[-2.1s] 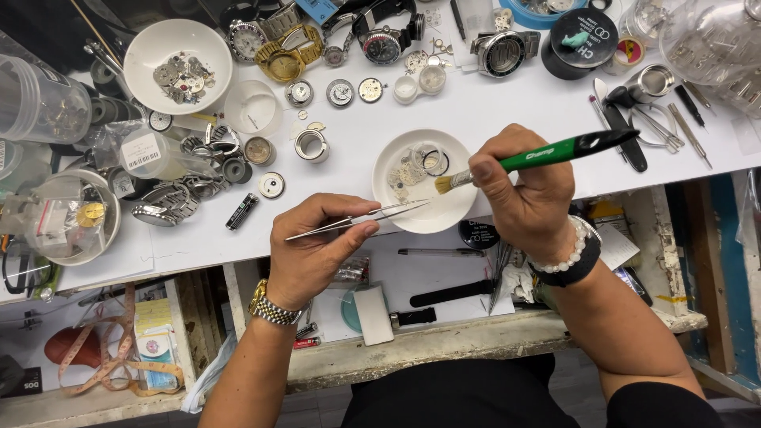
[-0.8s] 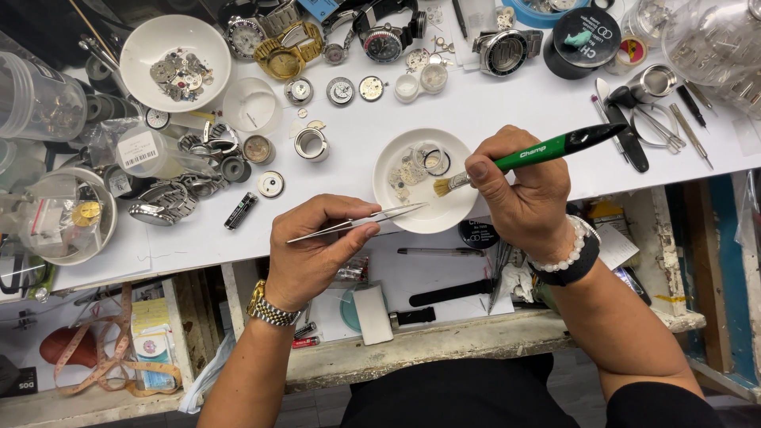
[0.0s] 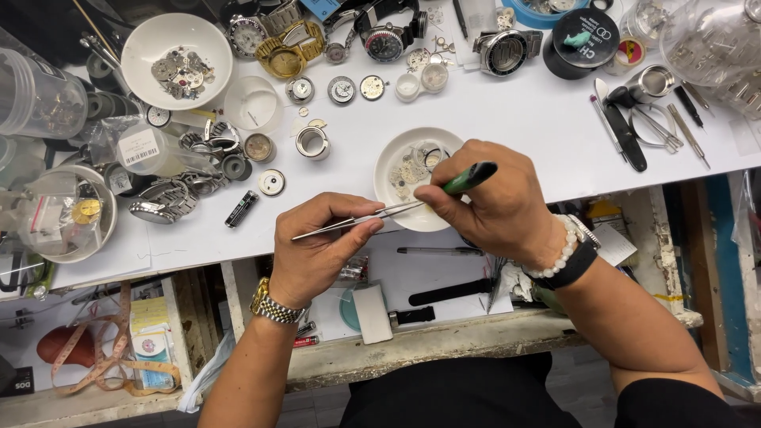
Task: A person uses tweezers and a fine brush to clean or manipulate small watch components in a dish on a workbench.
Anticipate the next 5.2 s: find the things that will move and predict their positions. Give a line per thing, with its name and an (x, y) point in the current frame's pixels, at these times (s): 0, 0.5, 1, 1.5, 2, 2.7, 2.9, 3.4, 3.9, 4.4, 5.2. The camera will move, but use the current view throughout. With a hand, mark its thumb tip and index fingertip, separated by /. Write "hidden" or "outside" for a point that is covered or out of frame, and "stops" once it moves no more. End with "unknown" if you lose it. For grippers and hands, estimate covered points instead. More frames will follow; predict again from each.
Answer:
metal tweezers: (357, 220) (357, 220) (353, 220) (356, 222) (358, 224) (333, 229) (334, 229) (338, 225) (342, 227) (376, 231) (374, 234)
green and black handled brush: (459, 184) (466, 175) (498, 157) (492, 160) (467, 177) (475, 171) (463, 176) (497, 167) (504, 166) (505, 163) (485, 176)
left hand: (380, 221)/(373, 205) (379, 220)/(373, 206) (374, 223)/(366, 206) (377, 222)/(371, 209) (382, 222)/(376, 210) (354, 226)/(344, 213) (356, 226)/(346, 213) (362, 222)/(352, 210) (364, 221)/(358, 210) (399, 224)/(395, 217) (397, 224)/(393, 221)
right hand: (419, 183)/(433, 188) (426, 174)/(439, 177) (445, 159)/(455, 170) (441, 161)/(450, 173) (425, 178)/(438, 181) (419, 173)/(422, 171) (410, 176)/(416, 173) (439, 162)/(438, 160) (443, 161)/(444, 160) (452, 164)/(453, 171) (441, 180)/(444, 181)

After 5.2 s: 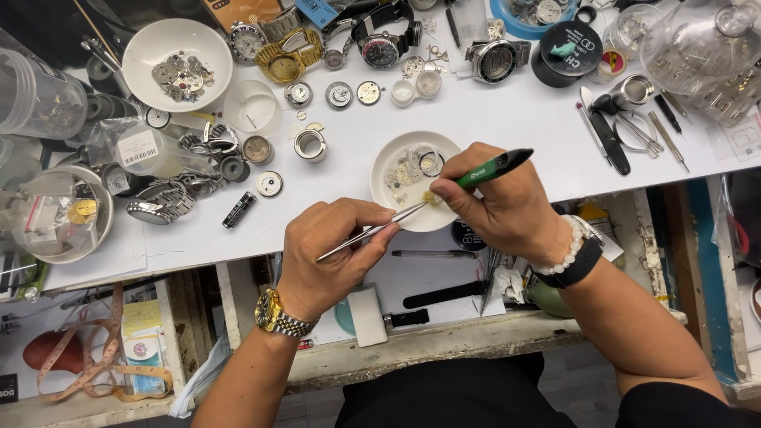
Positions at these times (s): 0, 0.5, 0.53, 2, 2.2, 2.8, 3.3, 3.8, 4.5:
metal tweezers: (371, 232) (371, 231) (371, 231) (372, 232) (373, 233) (369, 243) (383, 248) (375, 249) (373, 238)
green and black handled brush: (478, 176) (500, 170) (491, 174) (486, 183) (490, 173) (497, 175) (506, 171) (511, 162) (490, 158)
left hand: (393, 223)/(390, 219) (391, 223)/(388, 219) (392, 223)/(388, 219) (393, 223)/(390, 219) (394, 223)/(389, 220) (388, 241)/(389, 231) (398, 245)/(402, 242) (389, 249)/(392, 243) (386, 241)/(393, 234)
right hand: (436, 180)/(438, 182) (447, 174)/(449, 175) (446, 174)/(449, 178) (440, 185)/(442, 189) (448, 177)/(447, 180) (452, 171)/(450, 178) (463, 169)/(461, 178) (462, 163)/(457, 169) (454, 161)/(448, 173)

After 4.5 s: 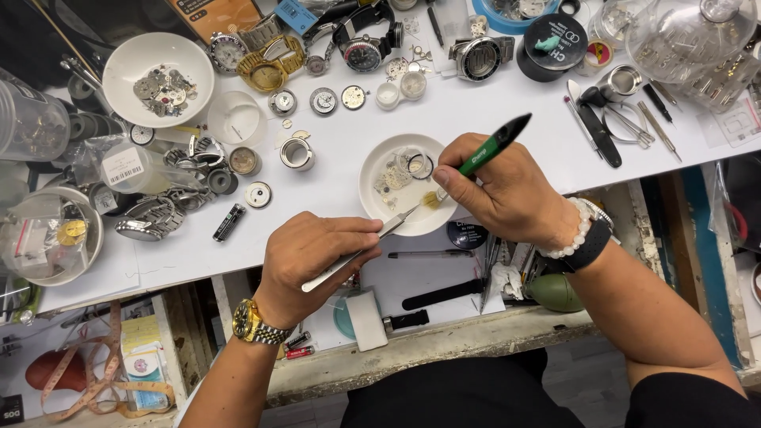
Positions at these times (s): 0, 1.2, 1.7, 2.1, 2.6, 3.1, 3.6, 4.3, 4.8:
metal tweezers: (361, 246) (361, 243) (382, 253) (383, 257) (346, 208) (348, 206) (352, 208) (360, 228) (370, 230)
green and black handled brush: (477, 159) (473, 148) (480, 184) (488, 174) (482, 190) (487, 185) (496, 174) (520, 156) (513, 168)
left hand: (376, 248)/(382, 241) (375, 246)/(381, 239) (390, 256)/(392, 254) (394, 259)/(394, 254) (367, 206)/(347, 207) (369, 204)/(350, 207) (371, 204)/(352, 207) (385, 229)/(364, 213) (390, 229)/(382, 220)
right hand: (440, 164)/(436, 176) (438, 154)/(430, 170) (430, 179)/(438, 187) (438, 171)/(444, 183) (432, 187)/(439, 194) (437, 178)/(445, 188) (450, 166)/(455, 177) (469, 149)/(472, 163) (458, 158)/(464, 173)

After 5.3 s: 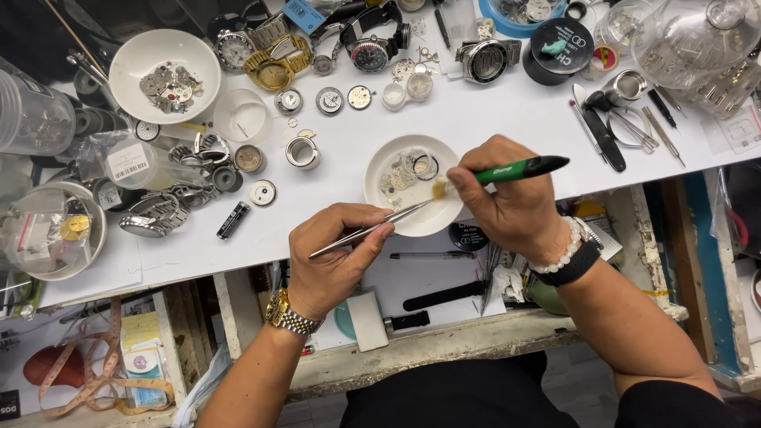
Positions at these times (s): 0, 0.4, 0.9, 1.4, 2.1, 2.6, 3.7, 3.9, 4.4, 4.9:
metal tweezers: (370, 228) (367, 230) (320, 229) (331, 235) (356, 224) (376, 252) (371, 244) (375, 246) (384, 255) (386, 256)
green and black handled brush: (499, 174) (495, 178) (511, 177) (509, 173) (528, 169) (526, 173) (501, 199) (503, 198) (505, 167) (474, 171)
left hand: (389, 224)/(383, 218) (389, 224)/(380, 217) (341, 225)/(326, 216) (352, 233)/(342, 222) (379, 224)/(369, 210) (391, 250)/(391, 243) (385, 242)/(389, 234) (390, 247)/(394, 237) (391, 257)/(397, 248) (396, 256)/(396, 251)
right hand: (453, 168)/(458, 177) (444, 176)/(452, 184) (452, 170)/(454, 178) (455, 166)/(452, 171) (481, 157)/(475, 163) (476, 163)/(472, 174) (451, 183)/(454, 195) (456, 182)/(457, 192) (452, 166)/(450, 172) (435, 172)/(434, 177)

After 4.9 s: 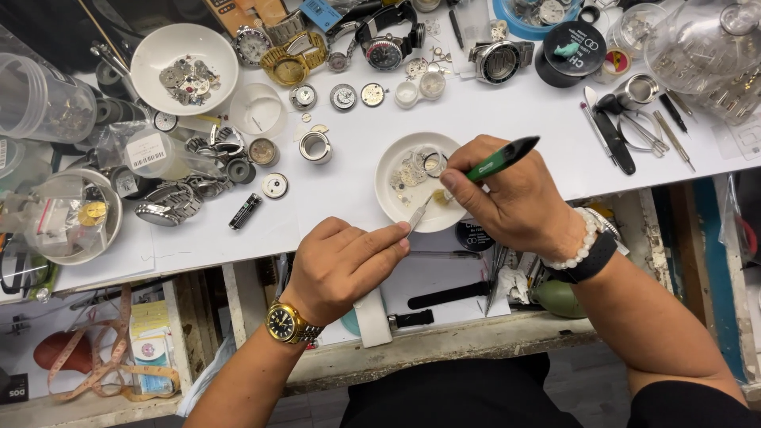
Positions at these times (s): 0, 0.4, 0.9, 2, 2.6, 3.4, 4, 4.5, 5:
metal tweezers: (396, 250) (394, 248) (396, 250) (398, 248) (401, 247) (399, 246) (402, 248) (401, 249) (383, 236)
green and black handled brush: (485, 169) (504, 168) (490, 172) (486, 175) (497, 170) (493, 168) (487, 172) (488, 173) (544, 163)
left hand: (405, 250)/(406, 245) (404, 250)/(405, 245) (406, 250)/(405, 246) (407, 248)/(407, 243) (407, 246)/(408, 243) (407, 246)/(406, 244) (410, 247)/(408, 243) (410, 248)/(410, 244) (404, 230)/(394, 219)
right hand: (447, 168)/(445, 174) (455, 163)/(456, 173) (449, 173)/(446, 177) (446, 173)/(444, 177) (455, 166)/(457, 171) (450, 166)/(451, 173) (448, 169)/(446, 177) (452, 167)/(451, 178) (500, 153)/(488, 168)

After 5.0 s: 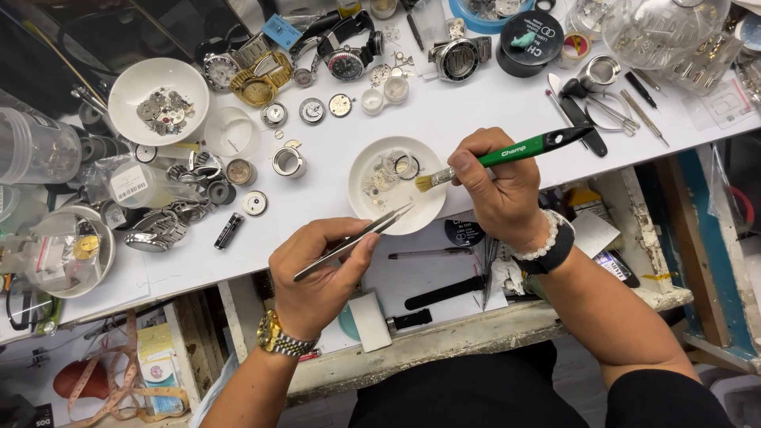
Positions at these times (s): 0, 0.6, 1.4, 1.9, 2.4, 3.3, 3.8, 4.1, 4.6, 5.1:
metal tweezers: (353, 241) (363, 244) (358, 234) (358, 236) (356, 233) (376, 250) (380, 256) (378, 256) (349, 246) (353, 246)
green and black handled brush: (505, 155) (494, 161) (472, 164) (483, 163) (472, 171) (506, 145) stops
left hand: (374, 234)/(363, 224) (380, 237)/(375, 229) (379, 224)/(373, 218) (376, 226)/(372, 222) (375, 223)/(368, 220) (385, 246)/(389, 244) (391, 254)/(393, 253) (391, 252)/(393, 251) (370, 243)/(359, 230) (373, 242)/(364, 229)
right hand: (461, 149)/(453, 164) (448, 153)/(448, 171) (432, 162)/(430, 178) (438, 159)/(436, 177) (432, 171)/(427, 187) (468, 140)/(456, 153) stops

